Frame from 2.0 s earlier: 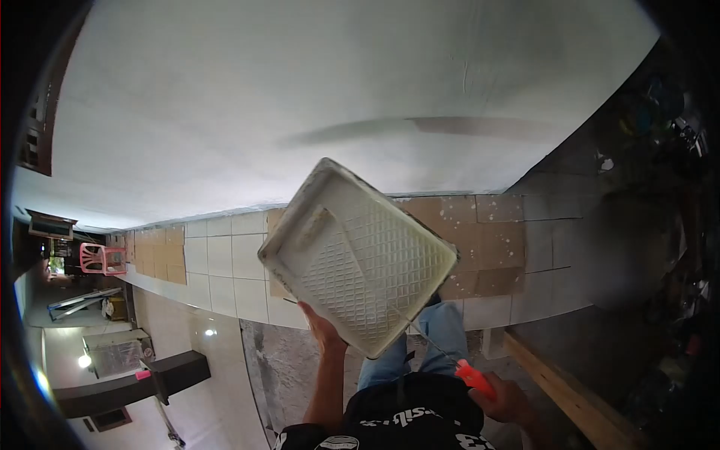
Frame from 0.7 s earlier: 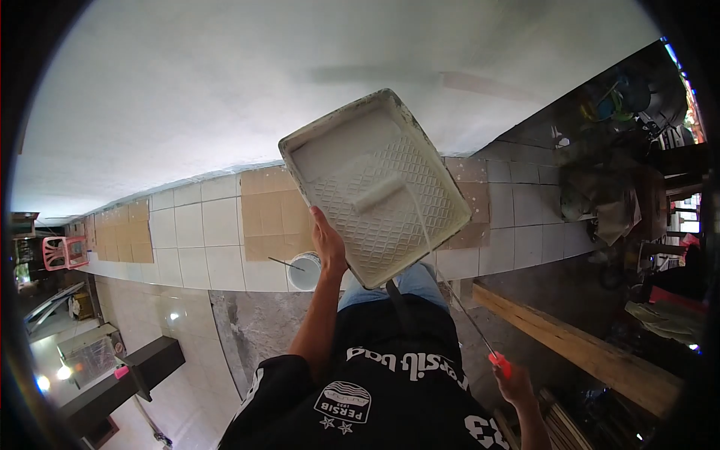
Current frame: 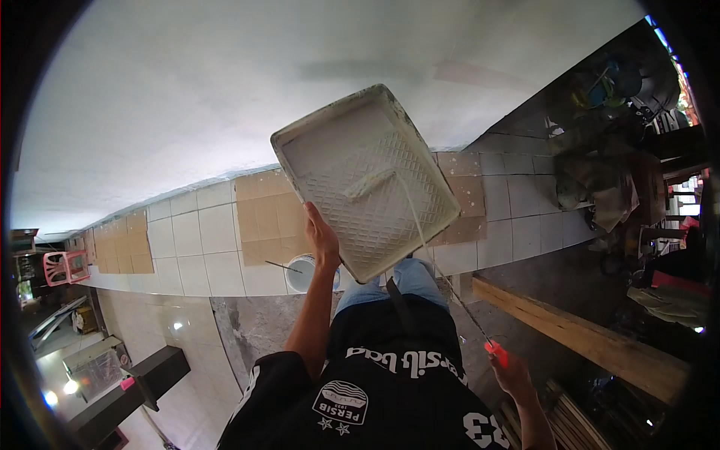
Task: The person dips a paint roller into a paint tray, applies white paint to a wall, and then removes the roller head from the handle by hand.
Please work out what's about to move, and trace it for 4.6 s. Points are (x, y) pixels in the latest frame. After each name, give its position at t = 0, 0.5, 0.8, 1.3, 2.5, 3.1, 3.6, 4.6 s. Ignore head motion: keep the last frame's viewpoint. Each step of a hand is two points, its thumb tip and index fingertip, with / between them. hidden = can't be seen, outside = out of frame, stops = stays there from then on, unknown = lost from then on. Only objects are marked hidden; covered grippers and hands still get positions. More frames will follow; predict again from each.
white paint tray: (366, 182) (365, 178) (377, 184) (371, 177) (368, 172) (366, 172) (367, 180) (375, 160)
long paint roller with red handle: (426, 249) (443, 266) (427, 250) (432, 246) (434, 242) (449, 269) (450, 269) (457, 245)
left hand: (306, 205)/(320, 199) (306, 203)/(318, 196) (316, 208)/(330, 201) (309, 204)/(323, 195) (308, 196)/(319, 189) (305, 196)/(320, 189) (306, 204)/(324, 196) (312, 191)/(327, 182)
right hand: (489, 359)/(496, 357) (514, 363)/(513, 361) (506, 351)/(505, 348) (507, 350)/(509, 356) (514, 353)/(517, 357) (518, 372)/(530, 363) (525, 362)/(536, 357) (509, 351)/(515, 346)

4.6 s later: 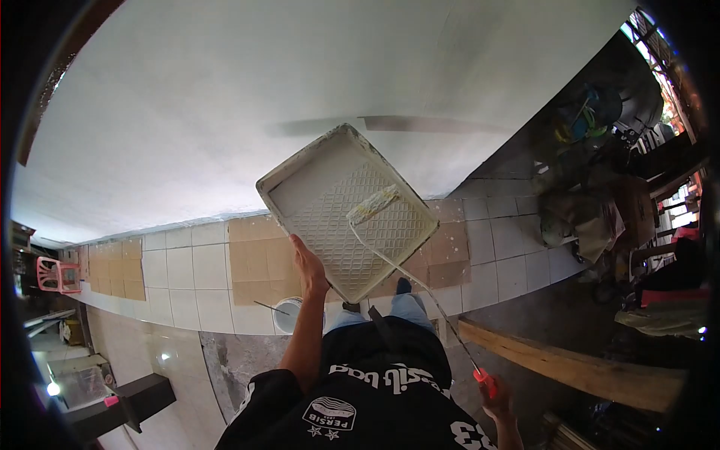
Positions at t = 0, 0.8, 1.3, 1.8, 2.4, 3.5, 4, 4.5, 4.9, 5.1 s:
white paint tray: (348, 211) (370, 204) (361, 211) (351, 209) (340, 208) (346, 201) (337, 203) (330, 205) stops
long paint roller with red handle: (425, 288) (442, 275) (440, 282) (441, 280) (440, 280) (463, 140) (486, 104) (472, 124) (468, 139) (483, 102)
left hand: (291, 237)/(307, 231) (318, 228)/(325, 223) (309, 240)/(318, 232) unknown
right hand: (479, 384)/(487, 380) (530, 349)/(534, 349) (526, 357)/(530, 353) (530, 362)/(526, 369) (515, 354)/(513, 367) (487, 252)/(472, 255) (493, 231)/(476, 237) (479, 239)/(469, 247) (480, 245)/(470, 256) (494, 219)/(480, 223)

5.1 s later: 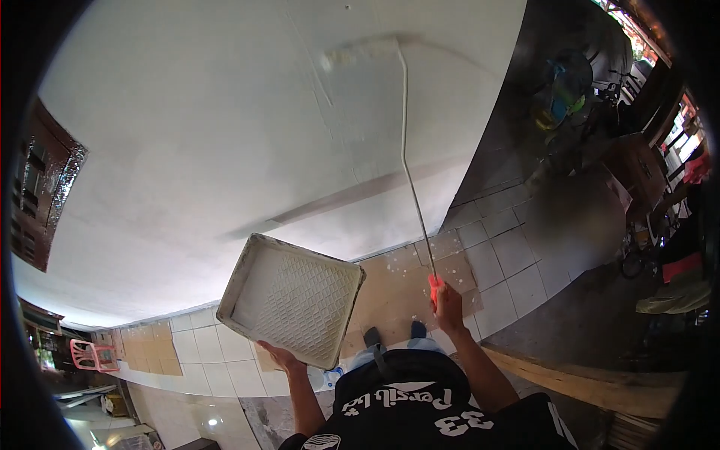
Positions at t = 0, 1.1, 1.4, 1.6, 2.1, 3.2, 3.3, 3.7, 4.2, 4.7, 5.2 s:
white paint tray: (291, 300) (284, 305) (281, 311) (278, 311) (280, 309) (289, 315) (291, 315) (291, 311) (290, 307) (282, 315) (284, 309)
long paint roller with red handle: (404, 161) (369, 113) (379, 216) (385, 234) (364, 159) (398, 257) (398, 255) (407, 236) (433, 200) (416, 224) (410, 175)
left hand: (258, 343)/(267, 331) (254, 350)/(264, 336) (251, 353)/(261, 341) (247, 352)/(257, 341) (248, 349)/(258, 336) (255, 351)/(265, 342) (256, 351)/(266, 341) (259, 347)/(268, 339) (257, 344)/(265, 335) (250, 356)/(260, 344) (254, 355)/(263, 341)
right hand: (438, 286)/(430, 288) (416, 258)/(408, 267) (419, 310)/(417, 316) (421, 321)/(419, 327) (410, 282)/(403, 285) (432, 326)/(432, 341) (434, 327)/(433, 341) (469, 339)/(465, 353) (469, 338)/(461, 341) (442, 307)/(436, 314) (440, 284)/(434, 288)

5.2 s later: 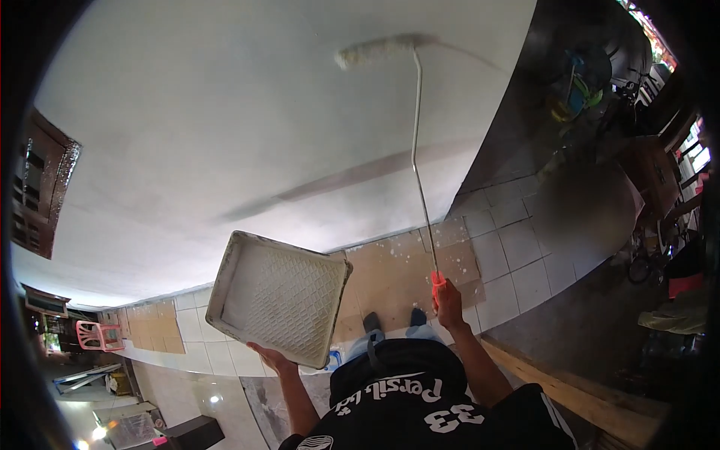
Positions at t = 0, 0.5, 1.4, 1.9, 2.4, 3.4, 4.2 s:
long paint roller with red handle: (414, 164) (415, 169) (388, 209) (354, 117) (394, 170) (369, 163) (398, 237)
right hand: (439, 284)/(432, 286) (439, 284)/(430, 276) (425, 312)/(423, 310) (403, 264)/(400, 251) (407, 305)/(401, 293) (404, 302)/(398, 297) (425, 325)/(422, 330)

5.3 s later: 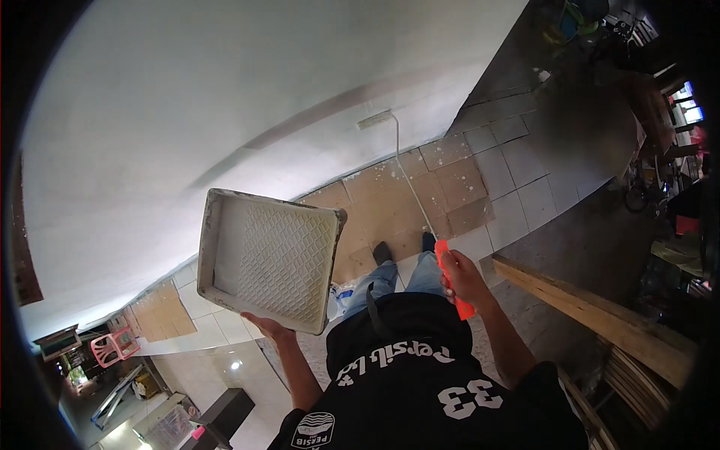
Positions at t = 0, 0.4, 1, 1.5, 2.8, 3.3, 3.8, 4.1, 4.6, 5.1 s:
white paint tray: (270, 259) (271, 259) (269, 256) (267, 258) hidden (265, 253) (268, 254) (267, 253) (279, 256) (284, 254)
long paint roller with red handle: (403, 172) (418, 170) (454, 108) (414, 98) outside (428, 69) outside (458, 88) outside (452, 46)
right hand: (445, 254)/(443, 268) (499, 302)/(489, 318) (505, 311)/(480, 314) (457, 200)/(443, 202) (472, 143)/(455, 141) (466, 187)/(455, 194) (474, 122)/(472, 110) (480, 192)/(471, 199) (507, 97)/(493, 100) (496, 164)/(483, 166)

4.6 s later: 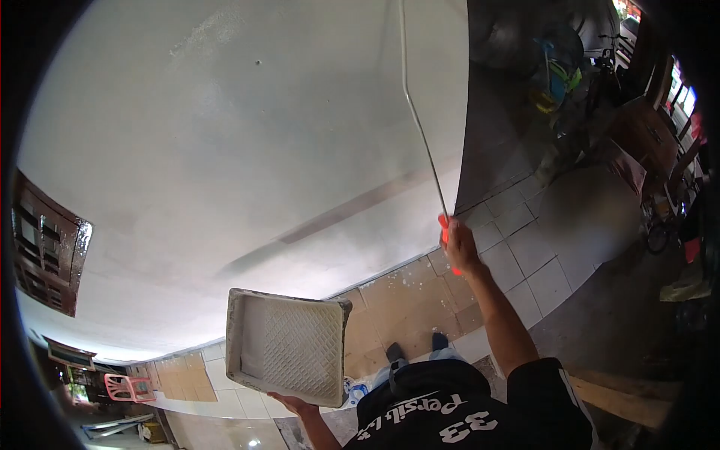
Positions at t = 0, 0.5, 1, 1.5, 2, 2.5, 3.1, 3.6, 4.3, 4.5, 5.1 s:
white paint tray: (287, 346) (291, 346) (289, 350) (283, 348) hidden hidden (275, 352) (274, 353) (267, 350) (265, 352) (258, 355)
long paint roller with red handle: (409, 103) (412, 179) (411, 168) (373, 84) (416, 238) (354, 96) (393, 188) (377, 206) (275, 117) (345, 221) (239, 155)
right hand: (446, 224)/(439, 226) (453, 278)/(449, 278) (447, 267)/(442, 271) (428, 213)/(422, 226) (449, 316)/(449, 320) (407, 216)/(403, 223) (425, 286)/(427, 290) (414, 291)/(415, 290) (356, 252)/(360, 258) (384, 304)/(386, 302) (313, 277)/(318, 282)

